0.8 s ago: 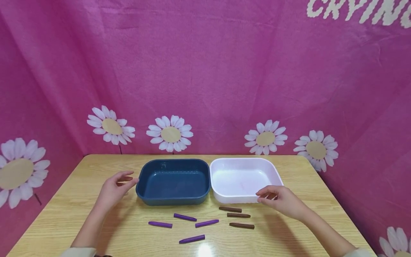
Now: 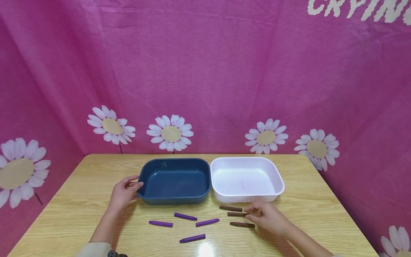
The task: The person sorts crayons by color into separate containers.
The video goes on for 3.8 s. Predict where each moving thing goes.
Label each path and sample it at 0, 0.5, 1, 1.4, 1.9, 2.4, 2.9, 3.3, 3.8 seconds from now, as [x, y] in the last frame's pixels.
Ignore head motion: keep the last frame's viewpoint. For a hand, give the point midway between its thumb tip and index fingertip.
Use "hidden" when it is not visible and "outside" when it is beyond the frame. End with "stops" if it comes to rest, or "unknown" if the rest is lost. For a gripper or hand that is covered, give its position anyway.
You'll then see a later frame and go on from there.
brown crayon: [238, 214] [238, 214] [238, 214] [239, 212] [238, 208] [226, 196] [216, 188] [207, 187] [199, 187]
right hand: [245, 211] [238, 212] [238, 211] [240, 209] [234, 205] [227, 194] [217, 187] [209, 186] [201, 186]

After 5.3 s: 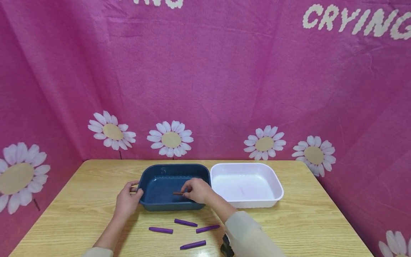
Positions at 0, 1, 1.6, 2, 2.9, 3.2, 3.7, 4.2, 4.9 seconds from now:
right hand: [186, 191] [185, 190] [189, 188] [196, 189] [214, 199] [221, 205] [239, 216] [248, 225] [248, 229]

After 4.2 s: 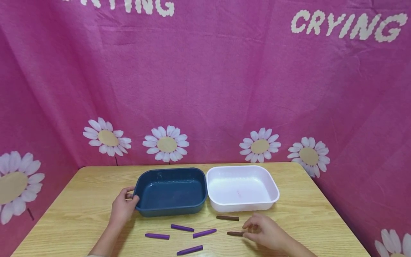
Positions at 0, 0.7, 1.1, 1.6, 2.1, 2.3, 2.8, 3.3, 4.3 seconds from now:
brown crayon: [237, 233] [239, 234] [239, 234] [239, 231] [239, 221] [239, 214] [235, 205] [228, 198] [206, 195]
right hand: [244, 227] [244, 232] [243, 231] [243, 228] [244, 217] [244, 212] [240, 203] [234, 196] [210, 194]

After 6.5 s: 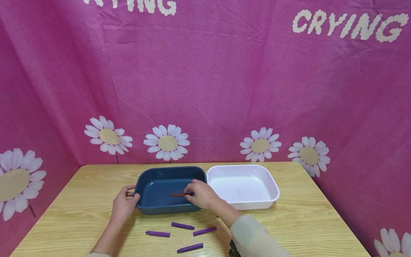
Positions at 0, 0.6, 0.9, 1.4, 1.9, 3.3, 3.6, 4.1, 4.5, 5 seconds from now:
brown crayon: [181, 195] [178, 193] [176, 194] [174, 204] hidden hidden hidden hidden hidden hidden
right hand: [188, 193] [185, 191] [183, 192] [182, 192] [185, 188] [202, 188] [205, 190] [210, 193] [212, 197] [217, 198]

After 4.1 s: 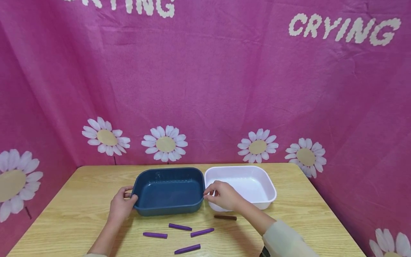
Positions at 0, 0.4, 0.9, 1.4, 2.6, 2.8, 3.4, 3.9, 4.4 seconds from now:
right hand: [207, 194] [210, 198] [214, 199] [222, 205] [229, 217] [227, 217] [228, 217] [227, 218] [226, 210]

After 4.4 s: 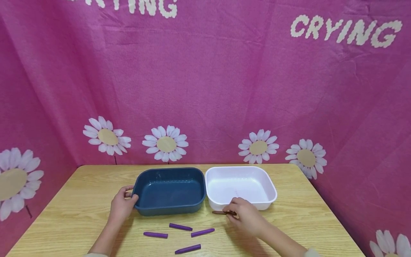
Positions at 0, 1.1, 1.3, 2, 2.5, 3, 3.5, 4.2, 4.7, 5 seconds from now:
brown crayon: [223, 213] [212, 195] [210, 193] [194, 188] [183, 189] [177, 192] [177, 200] stops
right hand: [227, 210] [215, 194] [213, 192] [197, 188] [188, 188] [182, 190] [181, 193] [184, 185] [199, 174] [210, 171]

